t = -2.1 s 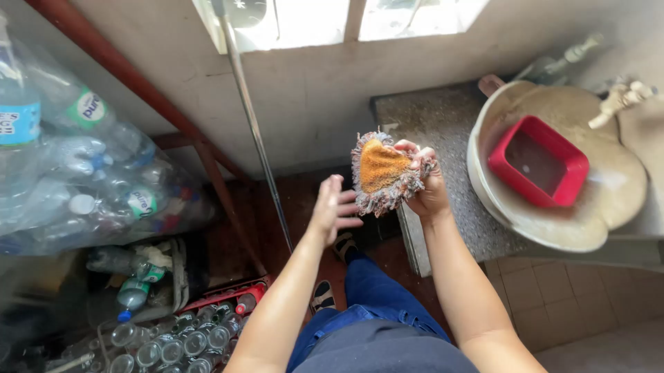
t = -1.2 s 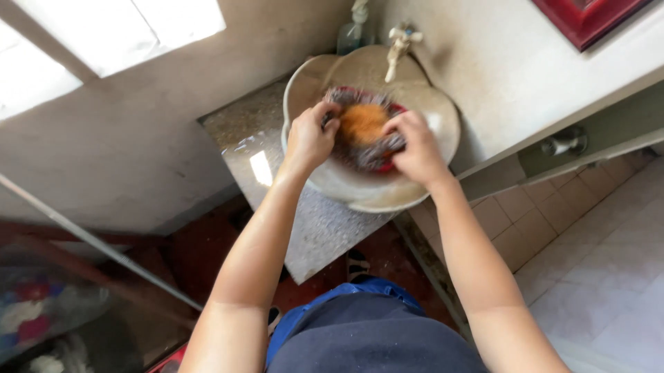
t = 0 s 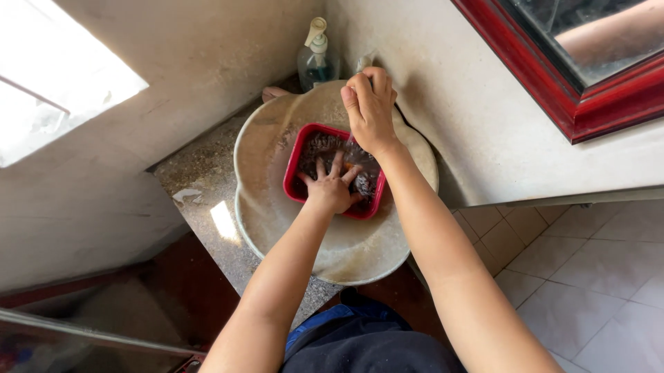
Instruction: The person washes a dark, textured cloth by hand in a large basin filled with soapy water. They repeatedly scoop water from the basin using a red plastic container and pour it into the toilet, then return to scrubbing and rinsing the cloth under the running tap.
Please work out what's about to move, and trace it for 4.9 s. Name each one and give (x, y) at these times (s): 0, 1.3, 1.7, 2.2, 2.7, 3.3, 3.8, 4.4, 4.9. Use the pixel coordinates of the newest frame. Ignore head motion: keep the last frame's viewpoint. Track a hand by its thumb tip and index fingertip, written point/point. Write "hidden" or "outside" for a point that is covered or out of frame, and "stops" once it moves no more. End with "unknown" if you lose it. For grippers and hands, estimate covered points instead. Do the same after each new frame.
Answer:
orange and gray fringed mop cloth: (342, 166) (349, 187) (346, 173) (332, 173) (328, 174) (359, 153) (324, 168) (324, 162) (332, 173)
red plastic container: (335, 172) (335, 172) (335, 172) (345, 176) (348, 179) (316, 136) (205, 157) (218, 184) (210, 192)
white cross-shaped tap handle: (370, 79) (379, 104) stops
left hand: (360, 195)/(358, 166) (347, 181)/(357, 166) (327, 158)/(324, 141) (307, 165)/(293, 156) (307, 164)/(302, 163) (303, 153)/(292, 120) (214, 165)/(175, 163) (210, 198)/(190, 204) (338, 181)/(311, 143)
right hand: (343, 89)/(348, 92) (361, 191)/(358, 166) (354, 165)/(362, 143) (332, 200)/(324, 168) (333, 175)/(330, 161) (365, 144)/(374, 138) (315, 190)/(315, 167) (317, 179)/(316, 160) (349, 136)/(346, 141)

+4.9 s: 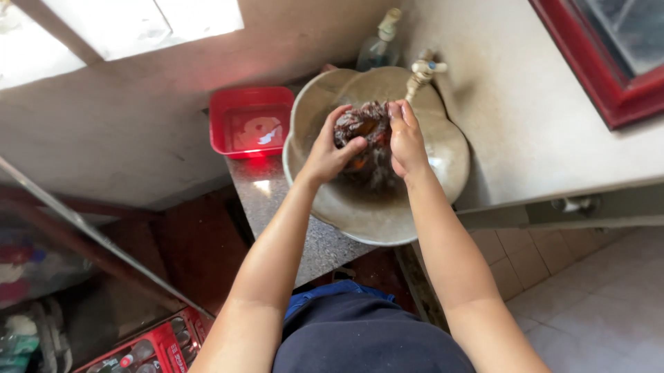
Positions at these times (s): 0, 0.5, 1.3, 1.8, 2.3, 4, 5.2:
orange and gray fringed mop cloth: (364, 135) (375, 158) hidden hidden (376, 164) hidden (376, 153)
left hand: (368, 143)/(350, 105) (355, 153)/(359, 130) (333, 165)/(328, 154) (340, 173)/(340, 176) (374, 178)/(376, 149) (332, 175)/(325, 175) (367, 153)/(358, 134)
right hand: (389, 102)/(384, 107) (399, 126)/(397, 119) (375, 189)/(379, 177) (390, 197)/(389, 189) (368, 166)/(374, 156) (388, 149)/(384, 133) (369, 149)/(375, 125)

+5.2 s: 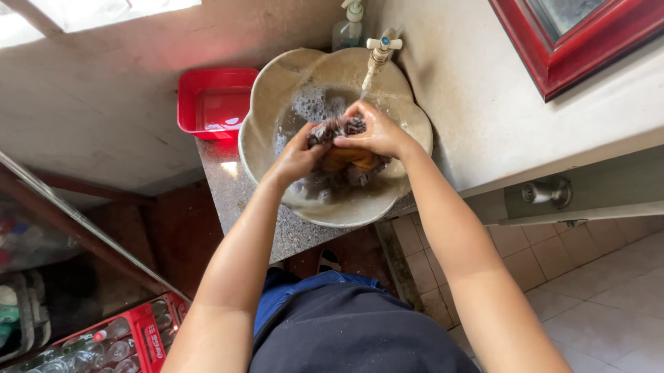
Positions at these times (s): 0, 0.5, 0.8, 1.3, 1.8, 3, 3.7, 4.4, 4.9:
orange and gray fringed mop cloth: (344, 151) (354, 156) hidden hidden hidden (353, 111) (336, 110) (286, 102) (315, 125)
left hand: (336, 151)/(329, 131) (349, 158)/(348, 136) (338, 164)/(334, 163) (338, 130)/(333, 112) (326, 160)/(328, 148) (370, 89)/(348, 92) (326, 103)/(331, 109) (272, 96)/(270, 75) (297, 107)/(298, 108)
right hand: (334, 146)/(345, 123) (356, 170)/(356, 137) (401, 173)/(396, 155) (378, 143)/(372, 125) (367, 173)/(358, 150) (386, 77)/(350, 96) (327, 99)/(332, 104) (289, 135)/(302, 96) (334, 127)/(337, 123)

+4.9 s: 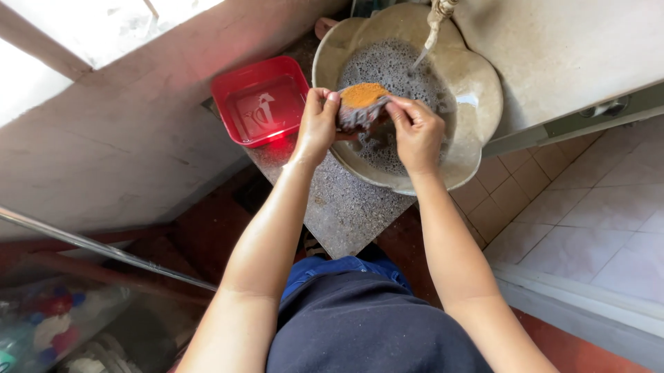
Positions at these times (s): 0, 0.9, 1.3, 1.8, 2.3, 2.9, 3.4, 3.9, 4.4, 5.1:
orange and gray fringed mop cloth: (362, 107) hidden hidden (401, 118) (417, 106) hidden hidden hidden (439, 38) (415, 71)
left hand: (335, 94)/(332, 95) (373, 140)/(372, 143) (360, 113)/(359, 112) (368, 126)/(367, 120) (378, 106)/(376, 68) (353, 121)/(345, 118) (344, 124)/(340, 122) (356, 120)/(343, 105) (447, 39)/(427, 36) (409, 39)/(383, 43)
right hand: (388, 104)/(391, 99) (414, 141)/(409, 116) (397, 135)/(383, 113) (408, 119)/(403, 102) (412, 87)/(418, 63) (392, 121)/(384, 105) (381, 89)/(376, 81) outside (423, 20)/(387, 44) (420, 15)/(374, 52)

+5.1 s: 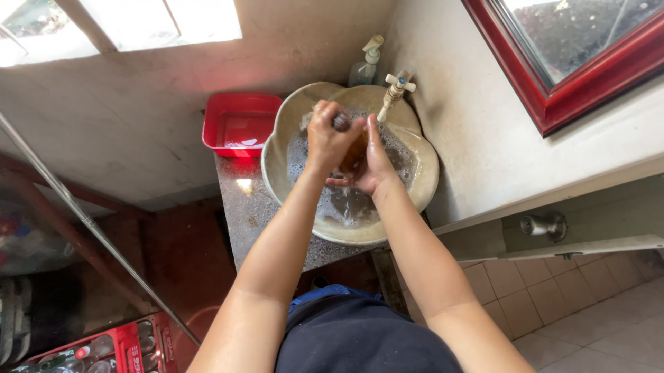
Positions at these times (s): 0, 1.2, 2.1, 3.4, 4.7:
orange and gray fringed mop cloth: (350, 147) (249, 164) (269, 209) stops
red plastic container: (242, 124) (242, 124) (332, 109) (370, 159) (519, 294)
left hand: (366, 122)/(345, 119) (251, 135)/(224, 126) (323, 129)/(310, 79) (339, 172)/(330, 148) (493, 295)/(489, 266)
right hand: (373, 106)/(346, 124) (258, 169)/(271, 152) (355, 187)/(362, 183) (402, 185)/(410, 170) (575, 326)/(573, 318)

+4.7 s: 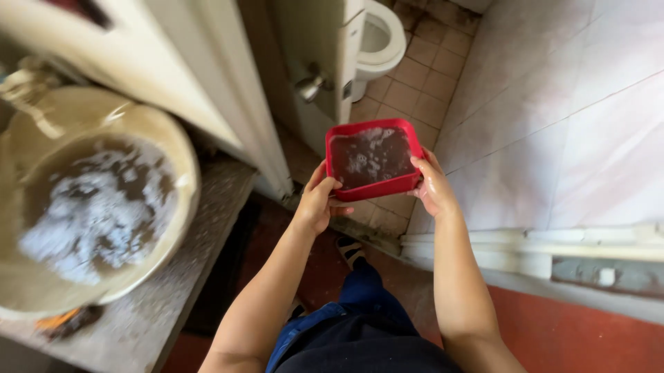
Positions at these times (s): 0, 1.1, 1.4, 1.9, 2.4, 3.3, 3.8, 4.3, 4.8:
red plastic container: (373, 159) (418, 143) (412, 147) (407, 141) (377, 145) (34, 189) (76, 198) (127, 169) (167, 166)
left hand: (337, 185)/(328, 160) (383, 144)/(384, 157) (379, 152)/(382, 168) (384, 127)/(369, 152) (379, 178)/(350, 137) (37, 173)/outside (101, 168)/(34, 159) (100, 159)/(67, 154) (121, 177)/(130, 173)
right hand: (410, 152)/(414, 144) (448, 123)/(450, 134) (437, 114)/(441, 126) (434, 145)/(426, 144) (386, 161)/(374, 164) (179, 180)/(201, 179) (181, 202)/(196, 195) (163, 174)/(164, 173) (197, 141)/(191, 139)

